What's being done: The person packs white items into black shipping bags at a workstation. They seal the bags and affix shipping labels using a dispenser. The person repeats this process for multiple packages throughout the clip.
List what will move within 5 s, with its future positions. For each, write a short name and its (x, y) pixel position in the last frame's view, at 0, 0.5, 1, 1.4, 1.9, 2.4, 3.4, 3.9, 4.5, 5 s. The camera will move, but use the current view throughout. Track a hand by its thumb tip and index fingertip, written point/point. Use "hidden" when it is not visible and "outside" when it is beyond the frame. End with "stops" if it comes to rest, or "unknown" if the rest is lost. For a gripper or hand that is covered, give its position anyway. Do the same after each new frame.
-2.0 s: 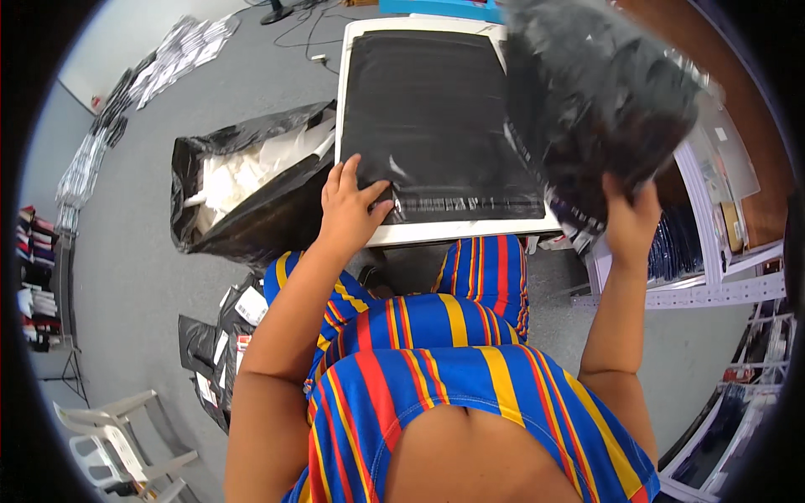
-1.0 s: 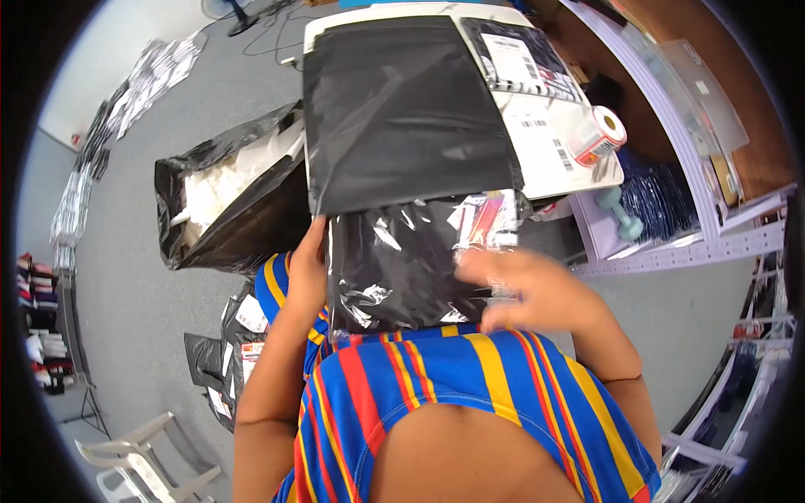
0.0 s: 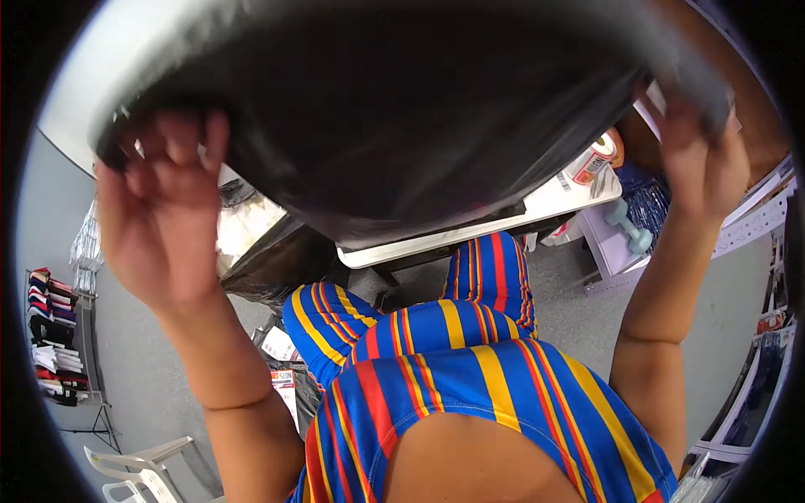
black shipping bag: (409, 107) (386, 51) (427, 195) (430, 190) (432, 203) (376, 154) stops
clear adhesive liner strip: hidden hidden (449, 279) (482, 267) (666, 293) (409, 194) (255, 216) (210, 226) hidden hidden
left hand: (96, 180)/(114, 134) outside (368, 310)/(370, 313) (370, 305)/(373, 304) (364, 315)/(365, 316) (375, 211)/(378, 202) (205, 248)/(202, 248) (202, 196)/(200, 198) (225, 309)/(221, 294) (197, 303)/(189, 298)
right hand: (732, 107)/(706, 62) outside (542, 235)/(543, 208) (371, 301)/(376, 295) (686, 285)/(684, 281) (397, 218)/(391, 208) (573, 212)/(571, 204) (204, 234)/(208, 230) (263, 241)/(257, 233) (214, 228)/(211, 211)

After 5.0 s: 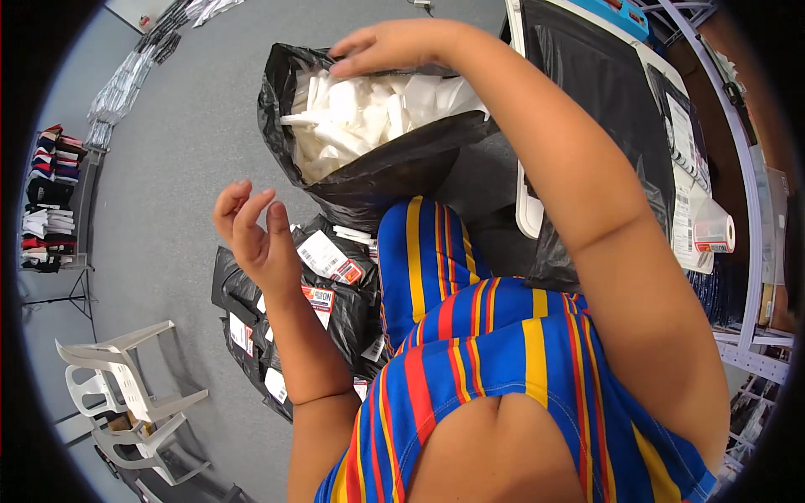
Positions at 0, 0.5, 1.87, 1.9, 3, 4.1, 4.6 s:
white barcode shipping label: (686, 229) (686, 229) (683, 238) (676, 232) (548, 298) (427, 330) (434, 316)
white packing slip: hidden hidden hidden hidden (604, 291) (629, 242) (629, 242)
translucent label backing paper: hidden hidden hidden hidden hidden (538, 278) (458, 253)
left hand: (280, 204)/(272, 194) (484, 244)/(506, 230) (668, 240)/(651, 211) (673, 233)/(650, 206) (572, 290)/(529, 266) (468, 298)/(485, 235) (474, 299)/(473, 270)
right hand: (349, 97)/(336, 71) (692, 256)/(694, 230) (693, 279)/(695, 274) (690, 279)/(693, 274) (631, 271)/(626, 265) (597, 266)/(601, 259) (483, 313)/(478, 268)

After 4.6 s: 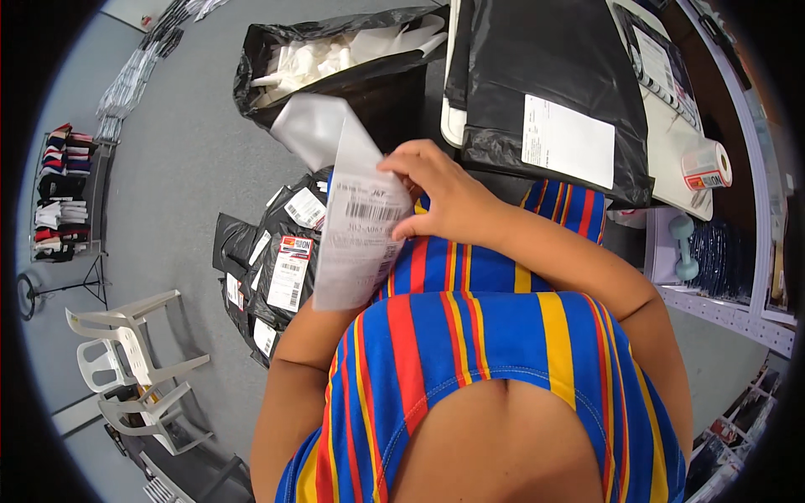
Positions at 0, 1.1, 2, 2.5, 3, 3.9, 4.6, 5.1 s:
white barcode shipping label: (361, 233) (477, 110) (689, 127) (697, 127) (773, 146) (544, 53) (505, 39) (505, 39)
white packing slip: (569, 141) (569, 141) (569, 141) (582, 135) (630, 154) hidden hidden hidden
translucent label backing paper: (314, 130) (337, 102) (333, 82) (331, 73) stops
red caution sticker: hidden hidden hidden hidden hidden (711, 193) (706, 182) (719, 170)
left hand: (393, 210)/(395, 183) (340, 119)/(362, 123) (264, 119)/(278, 114) (511, 186)/(549, 138) (528, 137)/(528, 133) (530, 15)/(539, 2) (697, 143)/(722, 147) (706, 172)/(716, 162)
right hand: (405, 226)/(385, 171) (540, 112)/(540, 97) (706, 167)/(709, 159) (709, 170)/(713, 160) (762, 185)/(762, 167) (568, 56)/(568, 50) (698, 171)/(720, 184) (704, 180)/(711, 180)

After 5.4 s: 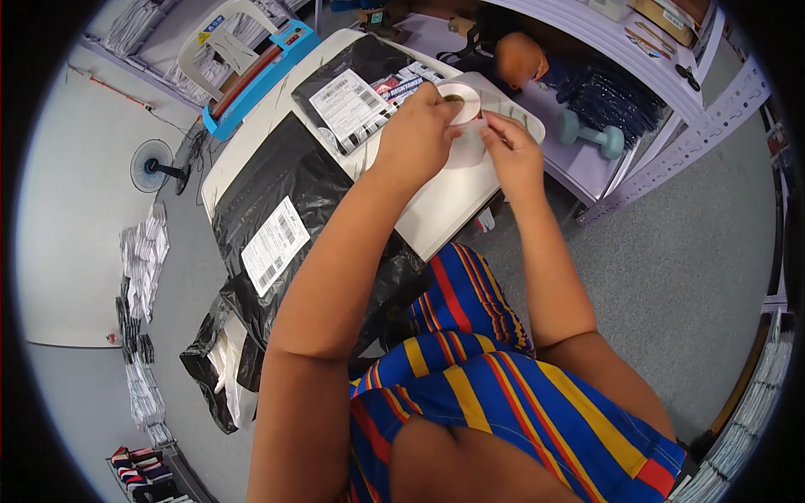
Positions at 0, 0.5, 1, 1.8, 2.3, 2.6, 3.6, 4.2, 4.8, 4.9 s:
black shipping bag: (302, 258) (302, 258) (311, 264) (227, 443) hidden hidden hidden hidden hidden hidden
black shirt in clear plastic wrap: (362, 93) (362, 93) (362, 93) (362, 93) (362, 84) (333, 54) (312, 398) (329, 329) (394, 343) (400, 352)
black shipping bag: (267, 170) (267, 170) (267, 170) (267, 170) (267, 170) (267, 170) (298, 207) (276, 209) (310, 233) (319, 249)
white barcode shipping label: (275, 246) (275, 246) (291, 238) (227, 458) hidden hidden hidden hidden hidden hidden
white barcode shipping label: (348, 103) (348, 103) (348, 103) (389, 178) (406, 187) (419, 193) stops
red caution sticker: (465, 88) (456, 59) (320, 201) (274, 417) hidden hidden hidden hidden hidden hidden
left hand: (455, 130)/(458, 106) (322, 172)/(316, 148) (259, 279)/(234, 274) (174, 490)/(157, 477) (269, 389)/(256, 371) (305, 270)/(296, 248) (295, 300)/(281, 293) (261, 325)/(246, 304) (321, 370)/(311, 359) (326, 378)/(331, 377)
right hand: (484, 129)/(485, 119) (491, 108)/(487, 87) (347, 201)/(326, 203) (426, 194)/(399, 187) (324, 127)/(334, 101) (340, 60)/(330, 49) (366, 377)/(342, 384) (398, 323)/(376, 326) (448, 253)/(455, 253) (459, 278)/(466, 281)

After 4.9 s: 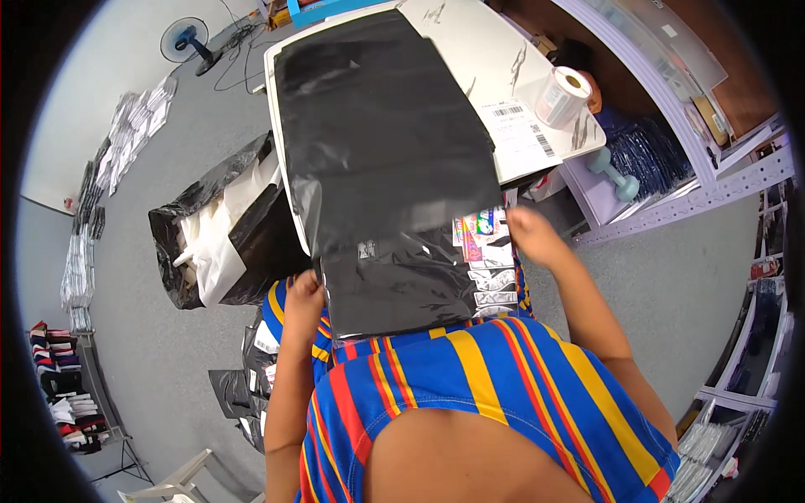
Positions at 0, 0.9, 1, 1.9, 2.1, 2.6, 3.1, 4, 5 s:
black shipping bag: (384, 145) (328, 47) (311, 9) (386, 148) (392, 157) (316, 157) (316, 157) (404, 145) (355, 128)
white barcode shipping label: (518, 136) (518, 136) (518, 136) (518, 136) (518, 136) (518, 136) (518, 136) (518, 136) (476, 158)
clear adhesive liner strip: hidden hidden hidden (459, 210) (501, 196) (481, 202) hidden hidden hidden

